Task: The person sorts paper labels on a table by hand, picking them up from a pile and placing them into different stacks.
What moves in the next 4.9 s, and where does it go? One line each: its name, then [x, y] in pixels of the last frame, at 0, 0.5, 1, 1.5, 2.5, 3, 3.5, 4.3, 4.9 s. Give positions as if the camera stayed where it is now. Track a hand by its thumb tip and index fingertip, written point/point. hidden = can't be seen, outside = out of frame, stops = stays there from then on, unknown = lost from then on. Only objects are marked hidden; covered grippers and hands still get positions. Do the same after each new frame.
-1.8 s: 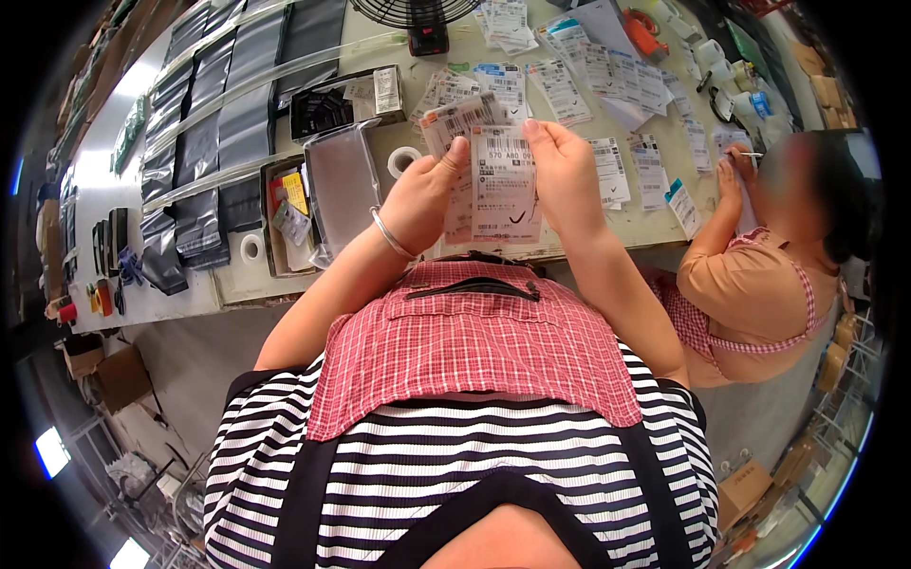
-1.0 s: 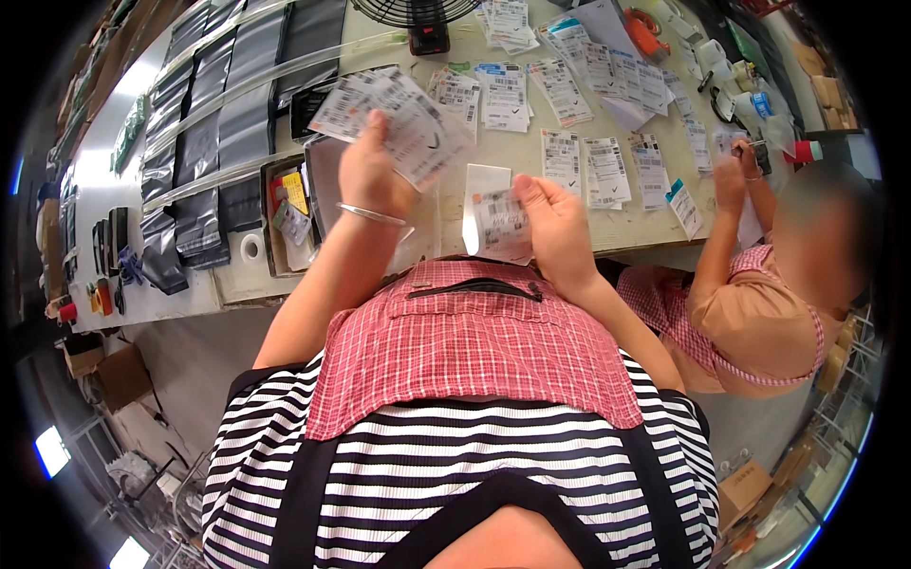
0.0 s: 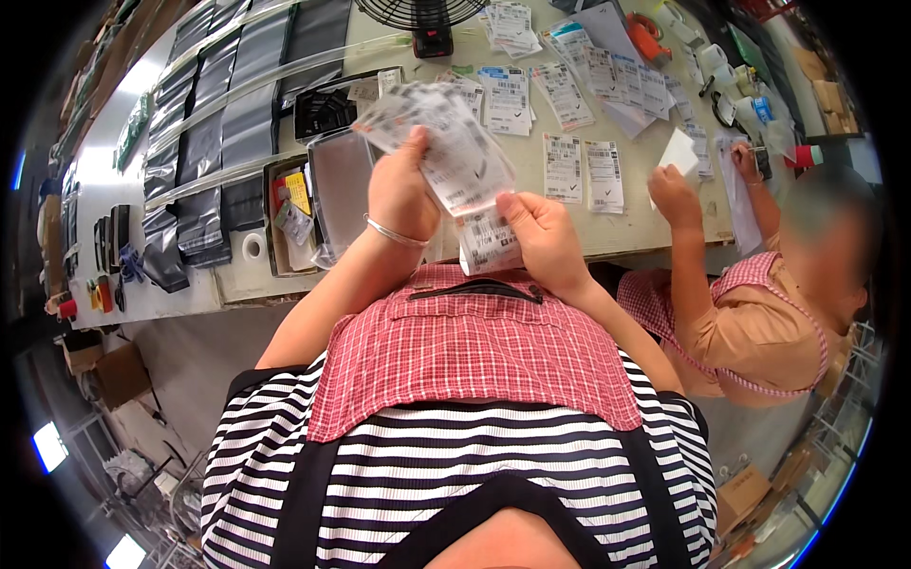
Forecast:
stack of separated shipping labels: [441, 139] [461, 140] [442, 136] [439, 135] [432, 133] [452, 138] [435, 134] [464, 148] [441, 133]
folded strip of shipping labels: [490, 239] [497, 201] [486, 232] [503, 194] [487, 233] [500, 192] [489, 231] [495, 196] [488, 234]
left hand: [413, 124]/[434, 121] [464, 145]/[491, 170] [436, 129]/[462, 130] [431, 131]/[447, 139] [422, 129]/[446, 126] [462, 142]/[479, 167] [428, 129]/[448, 129] [469, 149]/[485, 174] [430, 123]/[453, 123]
right hand: [508, 197]/[491, 215] [514, 135]/[508, 150] [504, 202]/[487, 216] [535, 143]/[517, 164] [502, 199]/[484, 211] [523, 135]/[508, 145] [505, 194]/[488, 213] [509, 135]/[506, 151] [505, 200]/[486, 210]

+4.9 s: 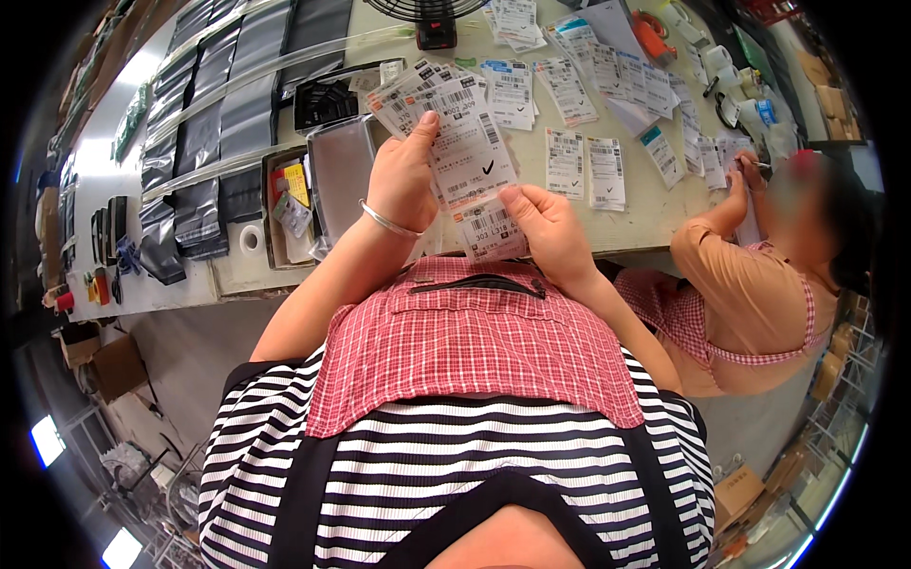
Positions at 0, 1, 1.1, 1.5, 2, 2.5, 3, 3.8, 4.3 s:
stack of separated shipping labels: [444, 125] [471, 140] [470, 140] [455, 131] [454, 131] [440, 124] [411, 122] [461, 142] [461, 142]
folded strip of shipping labels: [490, 228] [504, 190] [502, 190] [487, 206] [488, 205] [483, 219] [501, 202] [502, 192] [500, 190]
left hand: [433, 114]/[456, 115] [478, 148]/[489, 172] [480, 148]/[490, 172] [455, 127]/[476, 144] [456, 126]/[474, 148] [432, 117]/[456, 119] [401, 108]/[419, 112] [462, 141]/[480, 171] [463, 138]/[484, 165]
right hand: [508, 194]/[488, 203] [521, 122]/[515, 142] [518, 124]/[512, 145] [506, 187]/[496, 197] [507, 188]/[498, 197] [503, 188]/[482, 200] [531, 154]/[514, 167] [520, 129]/[506, 141] [518, 126]/[506, 137]

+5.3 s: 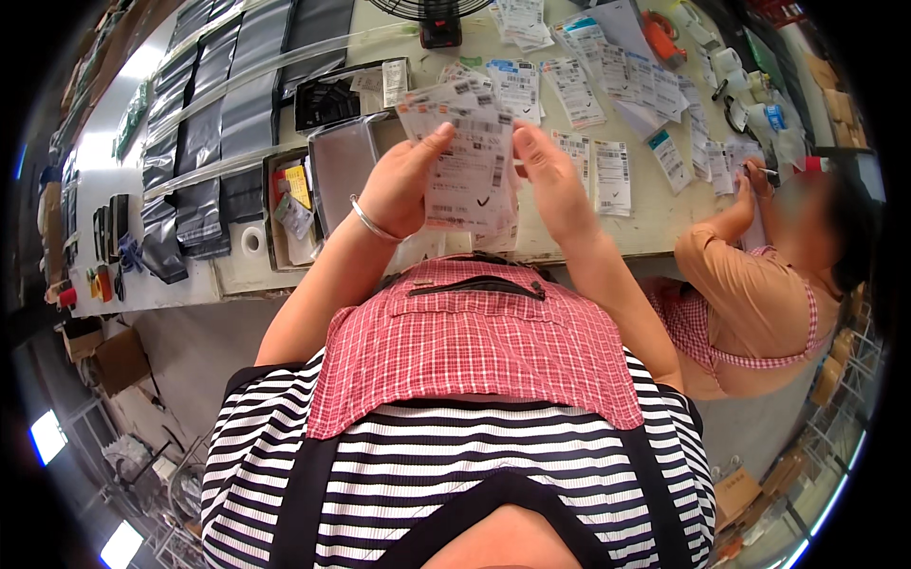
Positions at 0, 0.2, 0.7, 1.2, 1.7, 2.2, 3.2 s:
stack of separated shipping labels: [463, 156] [488, 179] [552, 208] [354, 150] [454, 199] [454, 183] [482, 251]
folded strip of shipping labels: [494, 239] [494, 239] [494, 239] [494, 239] [579, 207] [612, 208] [592, 291]
left hand: [450, 131]/[471, 143] [488, 169]/[502, 166] [533, 213]/[549, 213] [342, 161]/[358, 153] [446, 210]/[434, 207] [446, 204]/[426, 164] [509, 121]/[531, 129]
right hand: [521, 134]/[498, 129] [497, 154]/[487, 135] [578, 172]/[567, 116] [521, 182]/[522, 195] [600, 192]/[591, 195] [596, 204]/[587, 199] [576, 232]/[554, 226]

